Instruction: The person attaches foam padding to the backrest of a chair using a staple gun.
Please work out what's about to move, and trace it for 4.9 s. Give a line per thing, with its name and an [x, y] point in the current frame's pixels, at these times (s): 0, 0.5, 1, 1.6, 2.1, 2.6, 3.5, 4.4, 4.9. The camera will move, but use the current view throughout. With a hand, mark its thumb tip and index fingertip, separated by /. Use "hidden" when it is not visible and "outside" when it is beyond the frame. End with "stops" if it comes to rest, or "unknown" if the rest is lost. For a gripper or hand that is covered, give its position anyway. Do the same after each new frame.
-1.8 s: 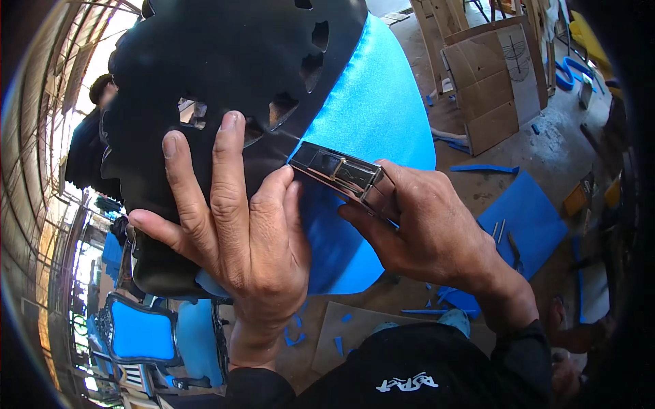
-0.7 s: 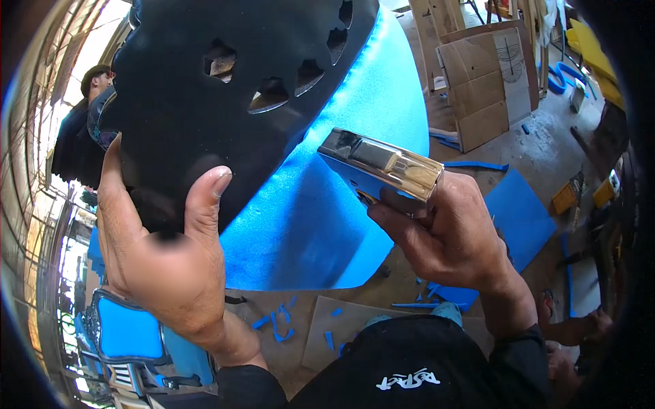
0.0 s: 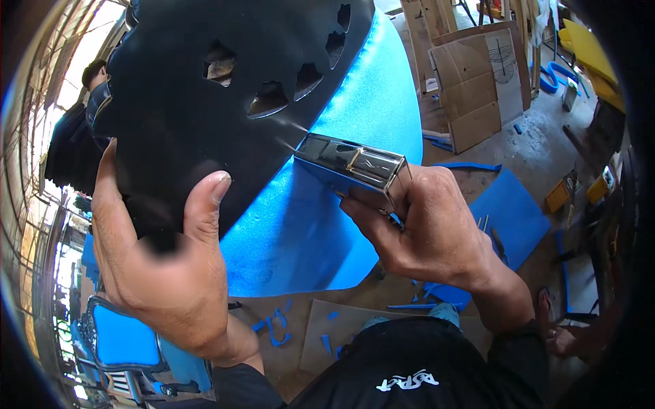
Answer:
metal staple gun: [352, 169] [359, 173] [354, 199] [330, 192] [437, 216] [479, 273] [478, 300] [464, 288] [466, 281]
left hand: [205, 170]/[119, 147] [208, 165]/[120, 139] [209, 166]/[124, 140] [212, 172]/[123, 145] [205, 187]/[106, 150] [314, 218]/[300, 146] [313, 321]/[304, 309] [77, 251]/[69, 248] unknown
right hand: [348, 211]/[368, 200] [345, 201]/[368, 200] [356, 229]/[374, 218] [345, 230]/[369, 222] [423, 234]/[417, 213] [470, 277]/[472, 277] [471, 305]/[477, 308] [457, 296]/[461, 282] [451, 292]/[464, 284]

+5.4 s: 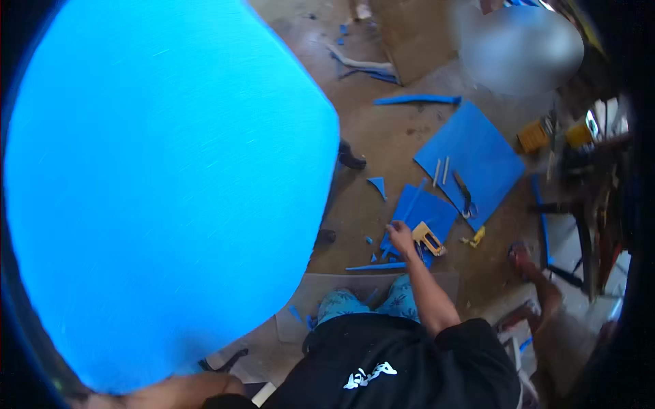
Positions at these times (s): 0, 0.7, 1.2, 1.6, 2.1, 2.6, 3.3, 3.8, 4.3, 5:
large blue foam backrest sheet: [169, 189] [169, 189] [169, 189] [169, 189] [169, 189] [270, 83] [256, 70] [247, 104] [228, 120] [225, 176]
right hand: [384, 225]/[388, 225] [318, 205]/[306, 208] [325, 193]/[314, 202] [343, 199]/[332, 210] [350, 216]/[337, 225] [336, 226]/[318, 219] [321, 210]/[318, 205] [325, 256]/[340, 256] [238, 326]/[245, 324] [242, 331]/[240, 323]

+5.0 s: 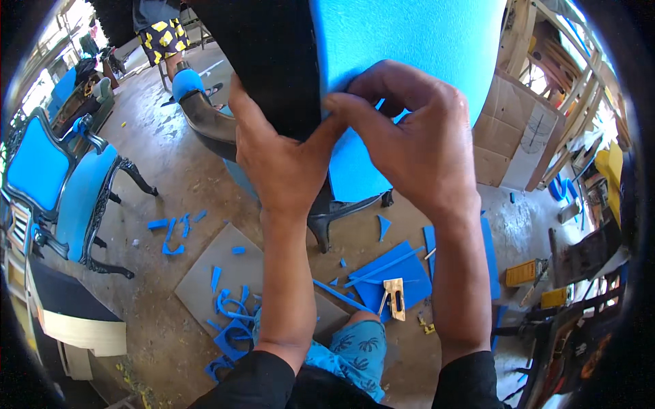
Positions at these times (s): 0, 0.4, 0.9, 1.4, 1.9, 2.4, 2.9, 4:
metal staple gun: [395, 298] [395, 298] [390, 299] [487, 246] hidden outside outside outside
large blue foam backrest sheet: [404, 51] [361, 123] [404, 51] outside outside outside outside outside
left hand: [353, 111]/[248, 69] [312, 75]/[246, 64] [351, 126]/[257, 82] [392, 16]/[309, 3] outside outside outside outside
right hand: [343, 100]/[352, 94] [414, 279]/[412, 283] [378, 300]/[387, 300] [481, 254]/[478, 244] [535, 40]/[541, 21] outside [516, 18]/outside [527, 35]/outside

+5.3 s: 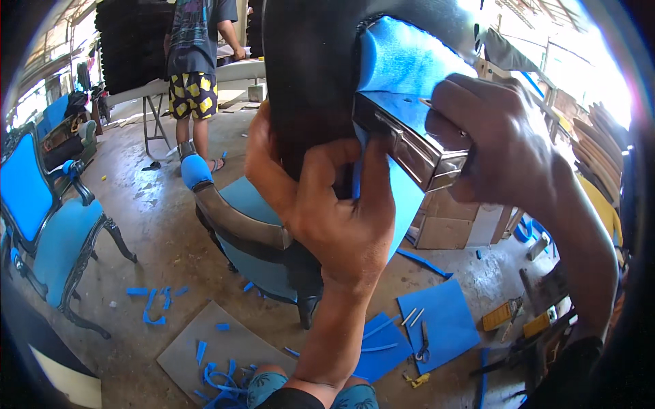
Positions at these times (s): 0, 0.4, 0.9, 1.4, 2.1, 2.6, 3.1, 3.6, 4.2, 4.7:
metal staple gun: [411, 138] [444, 128] [431, 124] [434, 119] [419, 118] [414, 111] [410, 115] [433, 113] [429, 97] [418, 86]
large blue foam backrest sheet: [404, 164] [410, 151] [409, 153] [407, 153] [406, 154] [405, 156] [401, 157] [402, 152] stops
left hand: [366, 139]/[359, 150] [383, 135]/[352, 152] [379, 138]/[353, 151] unknown
right hand: [457, 151]/[451, 123] [480, 155]/[462, 118] [480, 143]/[454, 106] [478, 141]/[457, 99] [463, 127]/[449, 99] [467, 130]/[447, 100] [463, 130]/[453, 105] [469, 138]/[463, 108] [476, 115]/[467, 89] [459, 113]/[451, 82]

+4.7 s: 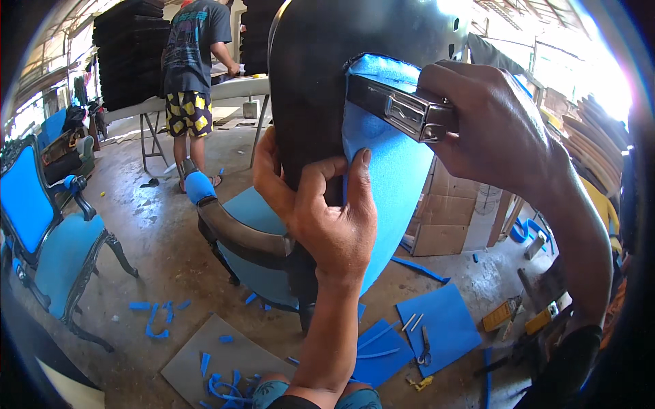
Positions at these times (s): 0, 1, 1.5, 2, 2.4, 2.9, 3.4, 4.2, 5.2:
metal staple gun: [399, 107] [401, 383] [384, 404] [388, 391] [419, 344] [448, 364] [450, 363] [416, 208] [379, 220]
large blue foam backrest sheet: [394, 164] [385, 178] [385, 178] [385, 178] [385, 178] [385, 178] [385, 178] [386, 171] [387, 172]
left hand: [367, 155]/[344, 167] [303, 85]/[241, 66] [309, 56]/[215, 49] unknown
right hand: [436, 128]/[427, 102] [395, 388]/[393, 381] [374, 398]/[372, 398] [380, 390]/[385, 391] [408, 340]/[411, 346] [438, 355]/[439, 359] [444, 359]/[444, 360] [428, 230]/[431, 206] [403, 231]/[404, 218]

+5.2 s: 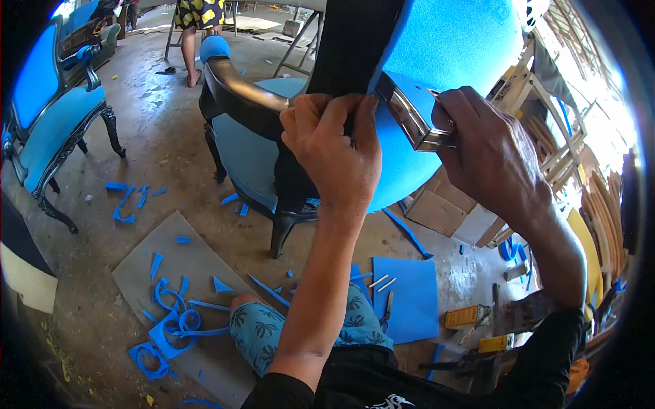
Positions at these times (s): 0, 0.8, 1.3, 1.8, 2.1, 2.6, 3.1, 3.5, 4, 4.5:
metal staple gun: [414, 112] [409, 105] [408, 103] [407, 104] [406, 103] [435, 107] [427, 96] [423, 91] [422, 82] [445, 109]
large blue foam backrest sheet: [435, 77] [429, 71] [425, 70] [424, 69] [428, 68] [430, 73] [429, 65] [430, 60] [433, 59] [423, 73]
left hand: [373, 103]/[360, 103] [366, 82]/[315, 44] [371, 93]/[318, 44] [360, 90]/[323, 50] [361, 89]/[325, 50] [362, 89]/[322, 48] [364, 89]/[323, 48] [365, 90]/[323, 47] stops
right hand: [438, 139]/[447, 120] [430, 128]/[437, 108] [430, 128]/[436, 107] [430, 126]/[434, 107] [432, 119]/[433, 103] [460, 136]/[460, 110] [449, 123]/[454, 102] [448, 118]/[451, 99] [446, 106]/[449, 89] [468, 135]/[467, 109]

